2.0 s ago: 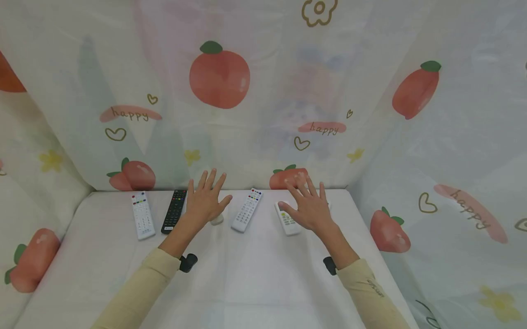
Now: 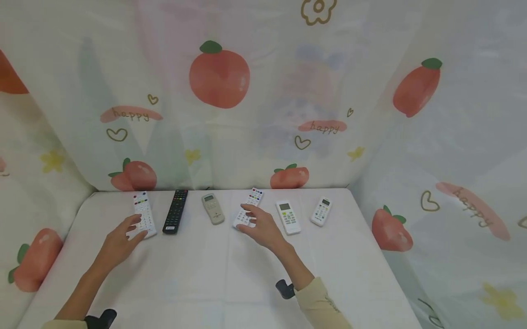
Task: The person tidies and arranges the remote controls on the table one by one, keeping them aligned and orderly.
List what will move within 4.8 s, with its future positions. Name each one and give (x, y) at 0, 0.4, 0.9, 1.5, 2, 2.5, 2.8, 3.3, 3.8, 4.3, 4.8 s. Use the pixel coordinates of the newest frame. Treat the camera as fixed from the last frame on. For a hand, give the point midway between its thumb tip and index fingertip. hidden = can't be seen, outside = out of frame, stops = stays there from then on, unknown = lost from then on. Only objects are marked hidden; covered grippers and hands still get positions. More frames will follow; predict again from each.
long white remote with colored buttons: (145, 215) (145, 215) (145, 215) (145, 215) (143, 213) (142, 212) (141, 212) (141, 212) (140, 216) (134, 219) (135, 223)
left hand: (154, 224) (145, 225) (144, 226) (145, 229) (146, 226) (147, 225) (146, 224) (150, 221) (148, 228) (144, 231) (145, 235)
right hand: (249, 216) (229, 216) (202, 219) (180, 219) (166, 221) (157, 221) (155, 224) (152, 226) (157, 225) (154, 231) (154, 235)

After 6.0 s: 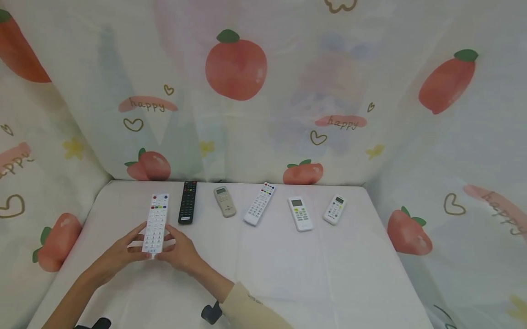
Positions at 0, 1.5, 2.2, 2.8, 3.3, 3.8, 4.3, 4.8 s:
long white remote with colored buttons: (156, 225) (157, 254) (155, 263) (154, 266) (152, 267) stops
left hand: (161, 237) (159, 267) (157, 277) (155, 283) (153, 284) (152, 284) (152, 283) (148, 251)
right hand: (171, 239) (169, 268) (167, 279) (166, 283) unknown

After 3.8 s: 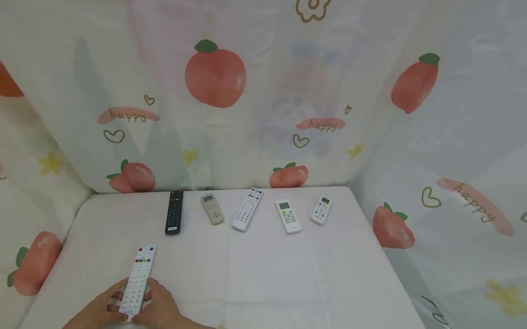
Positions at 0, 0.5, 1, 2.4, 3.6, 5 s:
left hand: (140, 298) (139, 297) (134, 264) (172, 225) (179, 215) (183, 222)
right hand: (152, 297) (152, 296) (167, 279) (193, 225) (191, 217) (191, 223)

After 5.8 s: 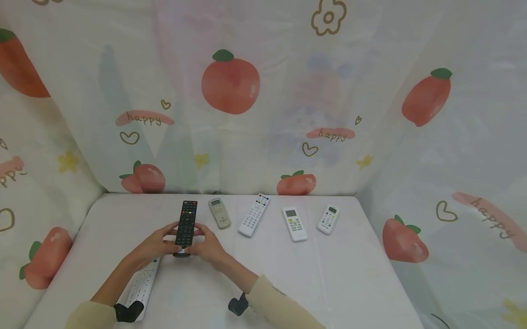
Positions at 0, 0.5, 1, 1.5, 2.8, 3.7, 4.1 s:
black remote control: (185, 228) (186, 238) (184, 251) (182, 263) (179, 283) stops
left hand: (192, 234) (193, 245) (190, 258) (187, 272) (182, 294) (181, 295) (177, 280)
right hand: (201, 236) (201, 248) (199, 260) (196, 273) (190, 294) (191, 297) (196, 292)

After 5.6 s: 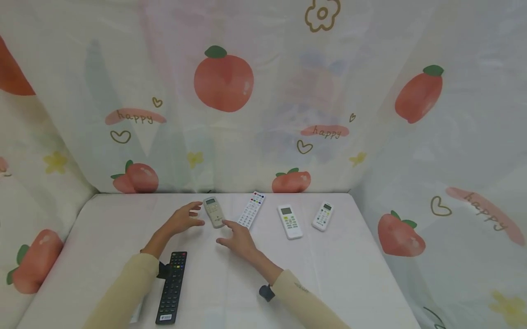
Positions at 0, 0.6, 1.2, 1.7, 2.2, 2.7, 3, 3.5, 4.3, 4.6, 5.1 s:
small beige remote with screen: (214, 212) (214, 212) (215, 213) (214, 215) (214, 217) (216, 216) (218, 219) (222, 228) (224, 246) (224, 255) (219, 270)
left hand: (213, 212) (216, 208) (217, 209) (218, 211) (219, 210) (221, 209) (224, 212) (228, 220) (231, 237) (232, 245) (228, 260)
right hand: (229, 229) (230, 221) (231, 222) (230, 226) (229, 227) (231, 226) (233, 230) (237, 239) (238, 255) (238, 261) (233, 276)

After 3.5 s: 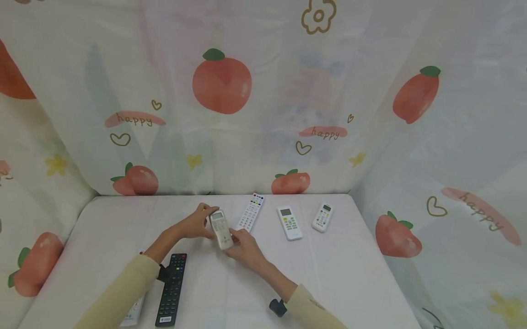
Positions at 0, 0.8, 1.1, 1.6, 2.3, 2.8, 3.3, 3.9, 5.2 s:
small beige remote with screen: (221, 229) (223, 247) (223, 256) (218, 271) (214, 279) (213, 282) (212, 286) stops
left hand: (228, 221) (230, 238) (231, 246) (227, 262) (223, 269) (224, 272) (223, 275) (222, 277) (231, 253)
right hand: (236, 240) (237, 256) (237, 263) (232, 277) (225, 285) (225, 288) (224, 293) (225, 296) (256, 257)

